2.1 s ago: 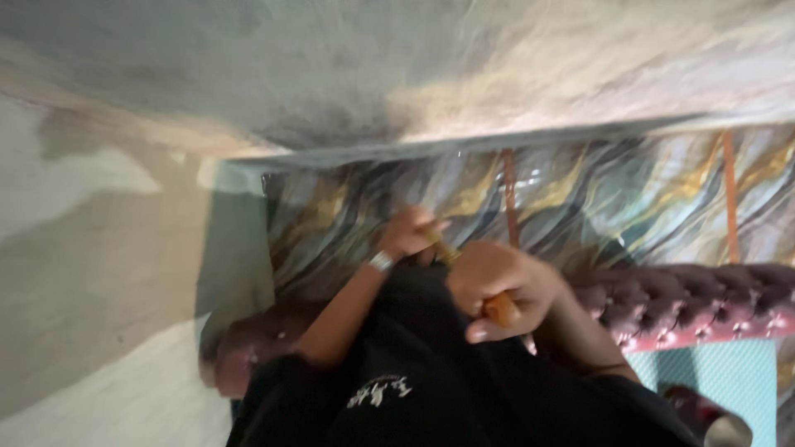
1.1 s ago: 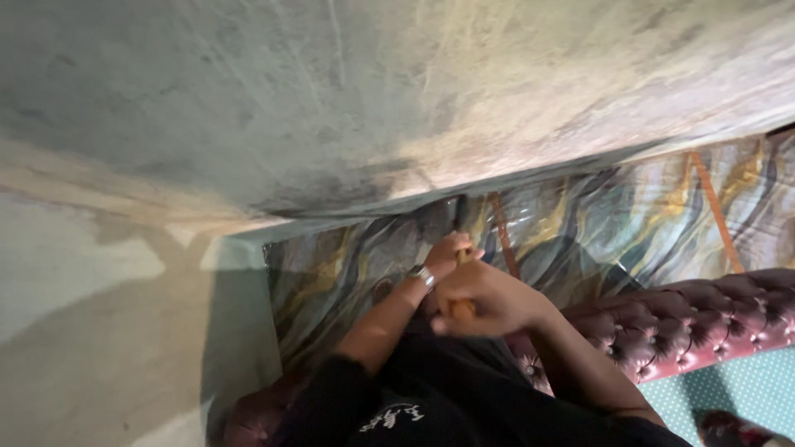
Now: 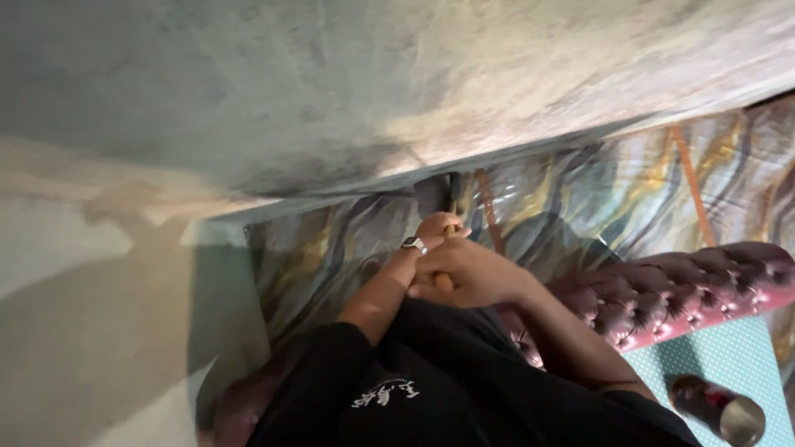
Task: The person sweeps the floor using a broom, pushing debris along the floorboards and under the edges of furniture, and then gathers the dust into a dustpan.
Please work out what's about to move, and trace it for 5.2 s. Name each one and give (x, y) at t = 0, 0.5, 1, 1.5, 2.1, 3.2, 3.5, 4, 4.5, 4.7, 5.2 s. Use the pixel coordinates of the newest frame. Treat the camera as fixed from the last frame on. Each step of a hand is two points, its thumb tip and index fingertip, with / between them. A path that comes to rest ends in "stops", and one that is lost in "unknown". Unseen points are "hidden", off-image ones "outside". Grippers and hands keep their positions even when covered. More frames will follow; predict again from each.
broom with yellow patterned handle and black bristles: (450, 231) (327, 266) (380, 240) (354, 243) (410, 233) (362, 243) (448, 232) (354, 263) (442, 229) (482, 221) (377, 261)
left hand: (472, 232)/(459, 230) (341, 263)/(327, 266) (364, 304)/(351, 281) (366, 227)/(353, 222) (416, 238)/(410, 239) (379, 245)/(369, 245) (463, 235)/(450, 236) (368, 265)/(356, 264) (443, 242)/(441, 233) (494, 227)/(486, 226) (389, 254)/(377, 259)
right hand: (415, 295)/(436, 291) (373, 295)/(397, 293) (426, 254)/(440, 252) (398, 224)/(408, 237) (459, 234)/(463, 250) (393, 260)/(404, 272) (437, 272)/(472, 276) (404, 311)/(437, 293) (463, 262)/(488, 270) (451, 263)/(477, 270) (424, 308)/(458, 301)

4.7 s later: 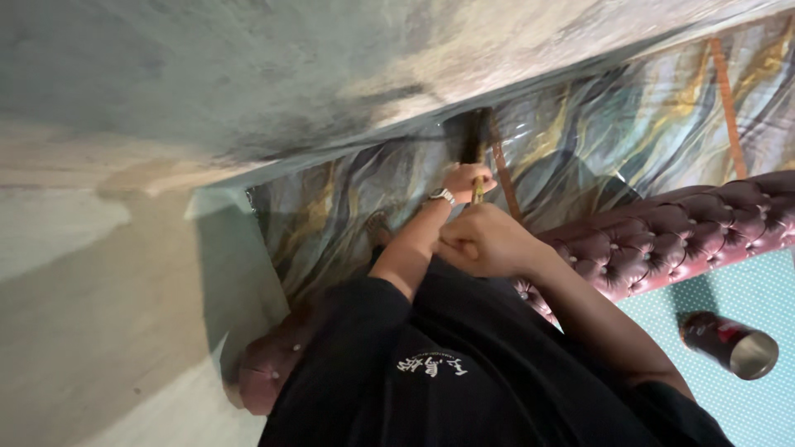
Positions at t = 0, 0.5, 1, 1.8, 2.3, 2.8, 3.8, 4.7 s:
broom with yellow patterned handle and black bristles: (478, 185) (364, 243) (406, 202) (337, 246) (426, 204) (460, 199) (481, 179) (345, 211)
left hand: (495, 184)/(487, 183) (383, 225)/(371, 230) (424, 196)/(416, 197) (361, 232)/(352, 237) (444, 196)/(436, 199) (484, 195)/(464, 197) (498, 178)/(486, 180) (363, 209)/(351, 211)
right hand: (438, 247)/(467, 253) (403, 309)/(441, 298) (429, 242)/(453, 252) (379, 308)/(424, 289) (432, 253)/(472, 255) (446, 287)/(492, 271) (445, 228)/(479, 233) (378, 224)/(407, 227)

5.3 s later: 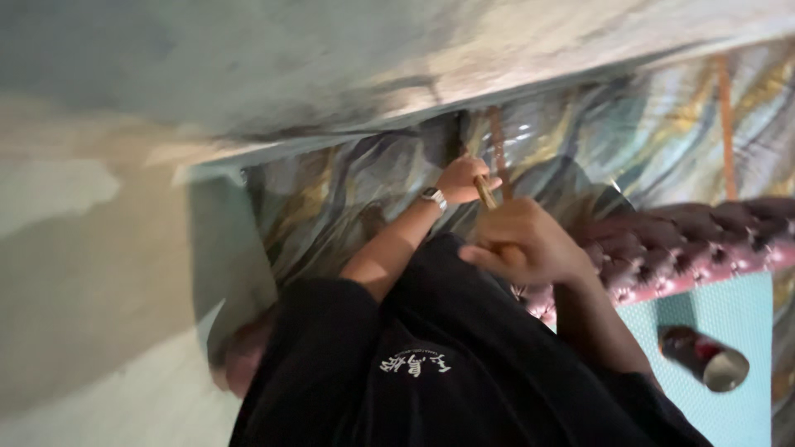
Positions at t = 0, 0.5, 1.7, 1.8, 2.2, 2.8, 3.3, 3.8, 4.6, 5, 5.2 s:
broom with yellow patterned handle and black bristles: (481, 185) (317, 238) (562, 183) (579, 178) (733, 156) (636, 288) (375, 365) (277, 342) (333, 345) (326, 338) (394, 315)
left hand: (499, 182)/(478, 181) (344, 229)/(328, 228) (538, 189)/(519, 191) (540, 188)/(525, 189) (671, 182)/(657, 170) (544, 271)/(555, 270) (347, 314)/(357, 316) (262, 291)/(262, 294) (309, 289)/(315, 291) (297, 295)/(304, 293) (364, 283)/(375, 273)
right hand: (462, 254)/(496, 254) (350, 290)/(386, 282) (714, 201)/(718, 229) (714, 198)/(717, 224) (772, 210)/outside (763, 434)/(676, 406) outside (324, 391)/(282, 399) (245, 443)/(203, 424) (378, 358)/(341, 375) (420, 334)/(387, 356)

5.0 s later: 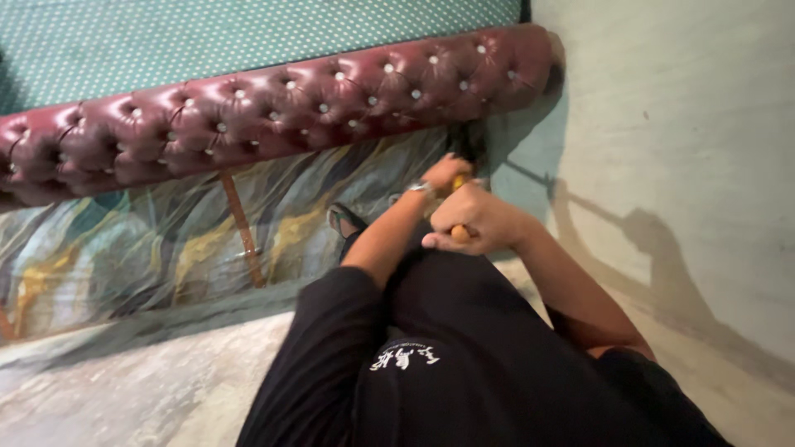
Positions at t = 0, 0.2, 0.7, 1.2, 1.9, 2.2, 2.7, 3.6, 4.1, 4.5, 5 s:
broom with yellow patterned handle and black bristles: (460, 179) (390, 199) (363, 200) (467, 182) (303, 208) (420, 198) (432, 191) (460, 202) (368, 215) (267, 237) (468, 194)
left hand: (475, 184)/(467, 182) (409, 191)/(397, 196) (390, 192)/(373, 197) (484, 173)/(477, 180) (330, 198)/(318, 201) (438, 203)/(429, 196) (454, 184)/(438, 186) (483, 206)/(474, 197) (403, 201)/(388, 208) (302, 219)/(287, 222) (491, 196)/(484, 189)
right hand: (427, 247)/(464, 232) (388, 285)/(420, 259) (455, 241)/(472, 240) (427, 250)/(463, 242) (371, 251)/(393, 244) (534, 277)/(552, 261) (418, 275)/(454, 258) (545, 304)/(576, 287) (373, 320)/(405, 284) (331, 275)/(353, 262) (498, 273)/(526, 264)

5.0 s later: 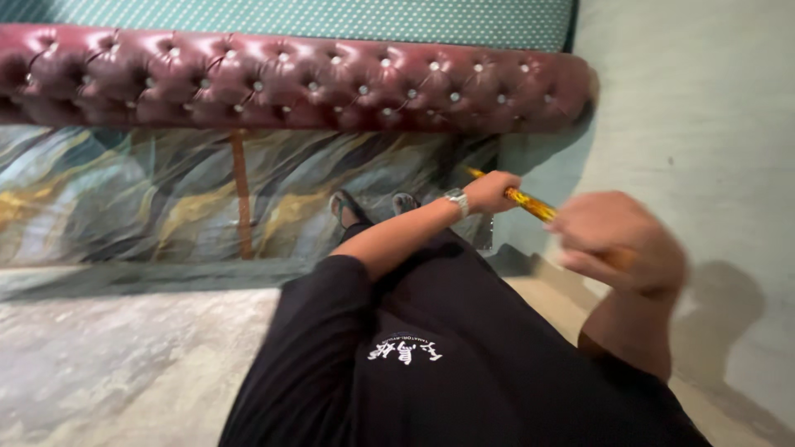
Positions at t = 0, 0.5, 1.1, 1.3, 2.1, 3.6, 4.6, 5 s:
broom with yellow patterned handle and black bristles: (509, 192) (388, 198) (447, 190) (524, 202) (230, 194) (37, 214) outside outside
left hand: (517, 204)/(511, 196) (403, 195)/(395, 197) (452, 198)/(450, 190) (517, 210)/(515, 204) (283, 179)/(276, 186) (131, 177)/(127, 188) (59, 205)/(52, 215) (63, 202)/(66, 204)
right hand: (559, 259)/(584, 256) (418, 286)/(453, 261) (568, 255)/(598, 266) (556, 280)/(602, 279) (168, 295)/(198, 268) (12, 306)/(32, 275) outside/(1, 289) outside

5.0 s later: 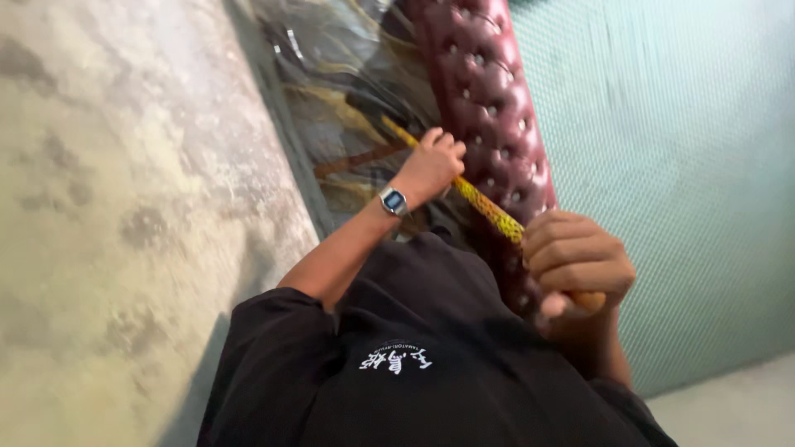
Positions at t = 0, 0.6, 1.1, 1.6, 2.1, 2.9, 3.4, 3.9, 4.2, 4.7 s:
broom with yellow patterned handle and black bristles: (450, 175) (424, 176) (353, 120) (347, 96) (323, 94) outside outside outside outside outside
left hand: (450, 171)/(448, 172) (435, 178)/(426, 181) (366, 115)/(363, 119) (376, 87)/(364, 112) (356, 108)/(350, 118) outside outside outside (392, 7)/(386, 3) outside
right hand: (547, 321)/(543, 289) (521, 150)/(534, 156) (377, 123)/(398, 120) (402, 107)/(434, 110) (318, 23)/(346, 38) outside outside outside outside outside

